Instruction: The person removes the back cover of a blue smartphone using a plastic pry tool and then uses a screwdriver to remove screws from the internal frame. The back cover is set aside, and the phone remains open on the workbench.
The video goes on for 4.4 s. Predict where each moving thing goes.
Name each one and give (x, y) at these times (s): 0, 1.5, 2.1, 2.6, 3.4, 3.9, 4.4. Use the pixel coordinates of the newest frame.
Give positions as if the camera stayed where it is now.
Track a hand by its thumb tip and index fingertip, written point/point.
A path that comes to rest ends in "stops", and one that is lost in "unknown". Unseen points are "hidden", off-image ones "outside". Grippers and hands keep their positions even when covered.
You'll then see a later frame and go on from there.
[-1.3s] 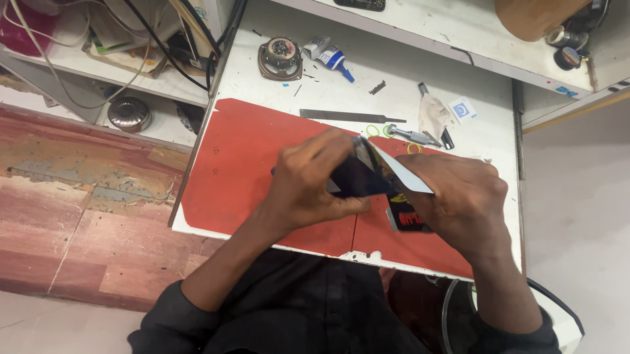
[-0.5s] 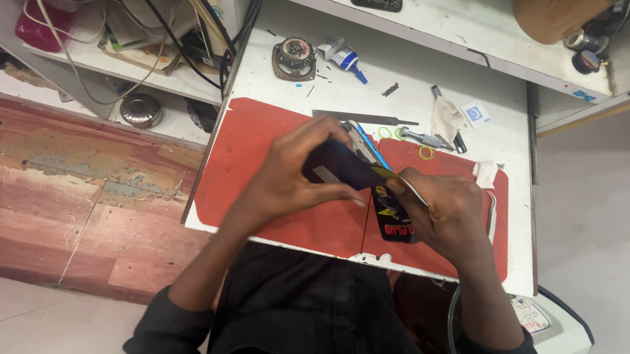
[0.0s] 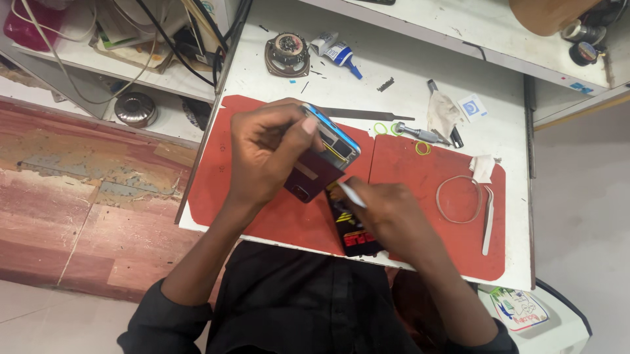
blue smartphone: (331, 140) (329, 140) (344, 143) (342, 167) (332, 175) (318, 168) (319, 171)
phone back cover with gray inside: (310, 175) (322, 199) (345, 181) (347, 208) (341, 249) stops
black plastic card with yellow and red print: (351, 216) (405, 188) stops
left hand: (311, 120)/(317, 144) (324, 217)/(336, 127) (324, 146)/(328, 102) (333, 186)/(337, 179) (328, 193)/(334, 169) (320, 186)/(323, 171) (319, 187)/(323, 170)
right hand: (349, 196)/(353, 190) (366, 193)/(393, 150) (323, 189)/(323, 173) (348, 214)/(326, 199) (320, 242)/(317, 219) (317, 250)/(316, 222) (321, 250)/(319, 220)

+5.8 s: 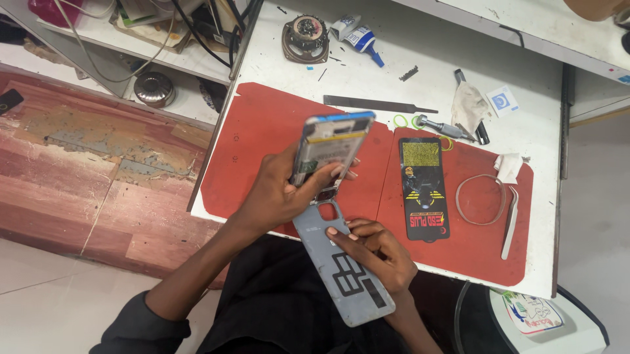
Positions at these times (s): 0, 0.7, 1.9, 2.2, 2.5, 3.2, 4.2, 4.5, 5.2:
blue smartphone: (330, 154) (314, 147) (309, 154) (316, 164) (318, 164) (318, 163) (377, 257) (407, 188) (383, 190)
phone back cover with gray inside: (344, 264) (374, 291) (340, 185) stops
black plastic card with yellow and red print: (424, 188) (424, 188) (424, 187) (425, 189) (424, 188) (553, 256) hidden hidden hidden
left hand: (336, 170)/(339, 150) (322, 143)/(332, 132) (280, 122)/(307, 85) (293, 133)/(316, 97) (293, 134)/(316, 97) (301, 138)/(316, 99) (357, 157)/(387, 152) (320, 134)/(322, 113) (359, 191)/(363, 164)
right hand: (330, 249)/(335, 231) (364, 280)/(356, 269) (405, 208)/(455, 186) (407, 212)/(451, 194) (412, 210)/(454, 195) (551, 267)/(563, 267) (420, 231)/(406, 209) (427, 216)/(447, 187) (414, 207)/(426, 180)

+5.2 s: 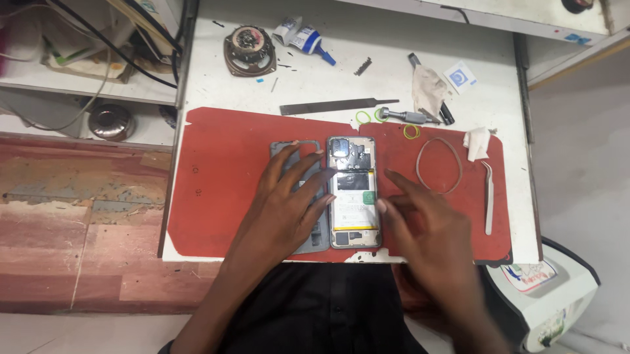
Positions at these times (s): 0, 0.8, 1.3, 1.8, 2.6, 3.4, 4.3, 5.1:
silver precision screwdriver: (407, 116) (426, 99) (388, 110) (381, 115) (363, 130) (364, 132) (365, 135) (359, 131)
left hand: (330, 200)/(329, 172) (334, 186)/(328, 148) (334, 187)/(322, 149) (330, 186)/(321, 147) (292, 158)/(295, 141) (295, 163)/(299, 151) (303, 172)/(306, 152) (303, 199)/(297, 189)
right hand: (385, 206)/(393, 177) (447, 107)/(443, 96) (385, 122)/(410, 65) (380, 127)/(395, 74) (383, 128)/(368, 100) (374, 135)/(378, 99) (398, 123)/(373, 101) (357, 144)/(373, 93)

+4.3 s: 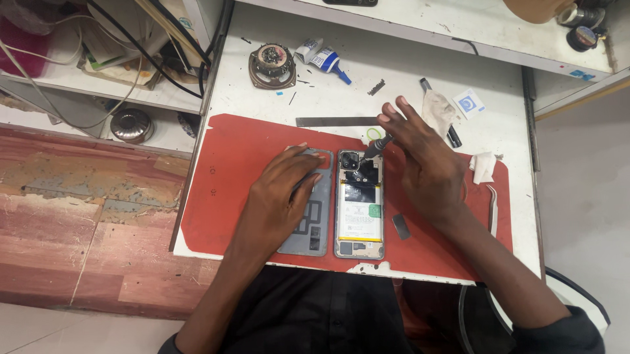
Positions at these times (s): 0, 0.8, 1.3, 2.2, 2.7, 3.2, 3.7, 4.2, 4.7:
silver precision screwdriver: (376, 147) (370, 143) (358, 147) (361, 145) (359, 148) (362, 149) (362, 145) (358, 150) (361, 145)
left hand: (316, 178)/(320, 160) (314, 204)/(309, 194) (306, 204)/(296, 197) (294, 187)/(291, 181) (294, 189)/(292, 182) stops
right hand: (408, 137)/(386, 115) (368, 154)/(385, 108) (355, 158)/(362, 117) (365, 150)/(368, 112) (365, 153)/(361, 120) (372, 152)/(365, 121) (377, 151)/(369, 113) (364, 153)/(363, 122) (370, 151)/(366, 112)

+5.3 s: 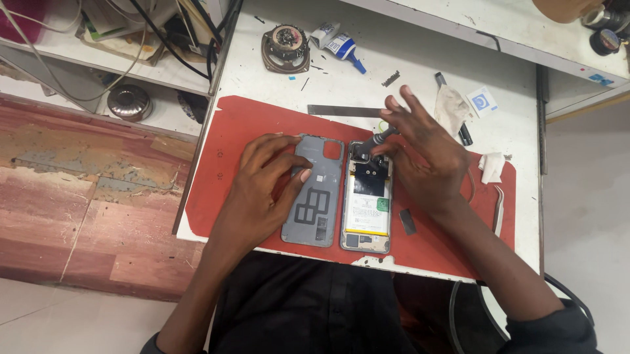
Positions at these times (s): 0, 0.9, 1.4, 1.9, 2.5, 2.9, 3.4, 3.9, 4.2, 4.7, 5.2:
silver precision screwdriver: (376, 140) (377, 142) (381, 138) (391, 130) (400, 116) (393, 122) (392, 123) (388, 119) (387, 123) (387, 126) (393, 126)
left hand: (308, 175)/(304, 168) (317, 173)/(314, 166) (347, 174)/(342, 152) (351, 166)/(348, 147) (323, 197)/(316, 184) (323, 197)/(316, 182) (310, 173)/(308, 167) (314, 171)/(311, 163) (311, 171)/(308, 166) (313, 175)/(310, 169) (313, 181)/(311, 168)
right hand: (386, 143)/(388, 117) (393, 134)/(379, 118) (391, 141)/(381, 117) (387, 141)/(414, 89) (402, 124)/(417, 79) (385, 128)/(396, 96) (402, 125)/(404, 94) (388, 125)/(390, 96) (414, 129)/(393, 94) (398, 131)/(397, 102) (397, 132)/(405, 98)

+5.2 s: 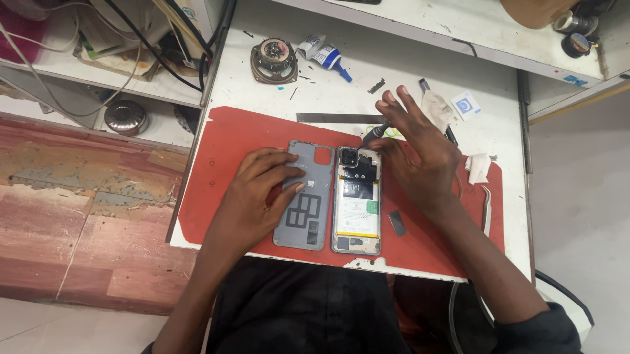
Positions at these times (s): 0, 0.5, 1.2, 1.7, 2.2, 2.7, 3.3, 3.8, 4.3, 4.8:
silver precision screwdriver: (376, 133) (373, 139) (381, 130) (381, 135) (373, 121) (356, 132) (355, 129) (360, 123) (362, 126) (359, 130)
left hand: (301, 187)/(299, 175) (300, 184)/(297, 171) (342, 177)/(339, 158) (347, 173)/(339, 153) (318, 196)/(304, 187) (319, 197)/(305, 188) (312, 183)/(306, 178) (310, 177)/(302, 172) stops
right hand: (381, 139)/(385, 107) (401, 134)/(378, 111) (391, 138)/(390, 102) (380, 145)/(401, 98) (372, 130)/(390, 85) (350, 146)/(359, 112) (356, 137)/(352, 107) (378, 130)/(358, 100) (374, 132)/(369, 95) (373, 134)/(359, 103)

